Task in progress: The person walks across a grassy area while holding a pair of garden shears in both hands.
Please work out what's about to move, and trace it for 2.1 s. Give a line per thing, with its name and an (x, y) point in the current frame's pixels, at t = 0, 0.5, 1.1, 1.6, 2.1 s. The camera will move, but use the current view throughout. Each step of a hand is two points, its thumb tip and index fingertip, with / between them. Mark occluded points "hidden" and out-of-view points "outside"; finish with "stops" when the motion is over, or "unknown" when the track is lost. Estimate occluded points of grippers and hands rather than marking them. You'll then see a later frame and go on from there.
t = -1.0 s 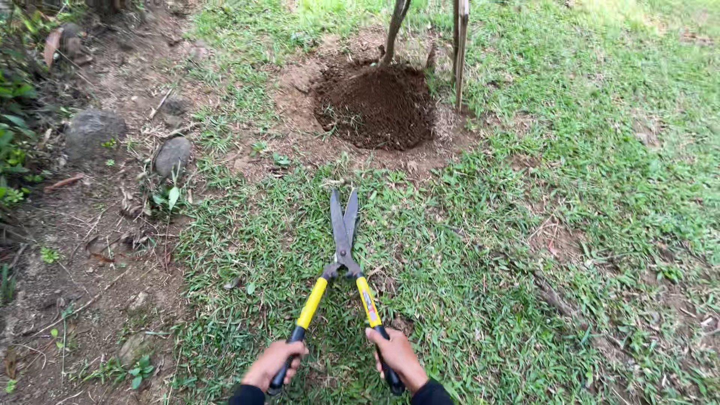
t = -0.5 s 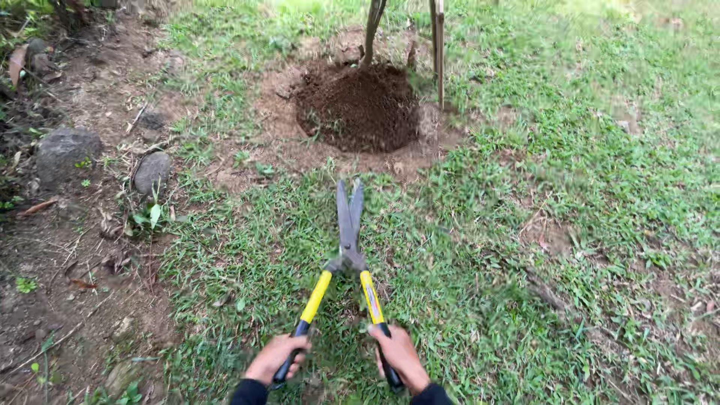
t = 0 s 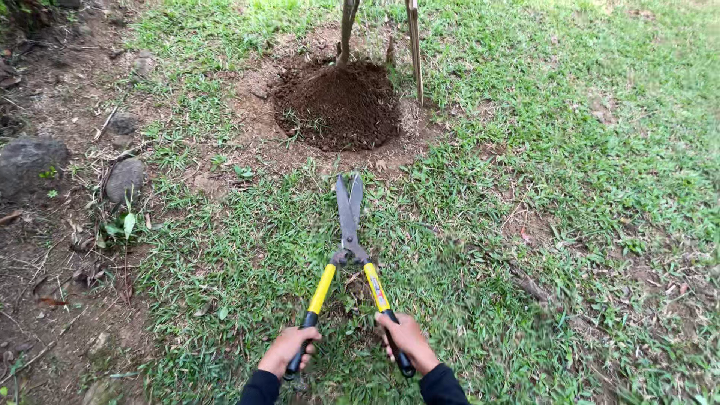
garden shears with yellow and black handles: (350, 253) (337, 246) (334, 226) (309, 238) (251, 283)
left hand: (317, 333)/(313, 335) (315, 328)/(311, 332) (331, 295)/(326, 300) (310, 312)/(305, 318) (256, 380)/(253, 385)
right hand: (379, 314)/(382, 326) (366, 303)/(374, 314) (359, 275)/(366, 289) (335, 292)/(340, 303) (309, 323)/(321, 330)

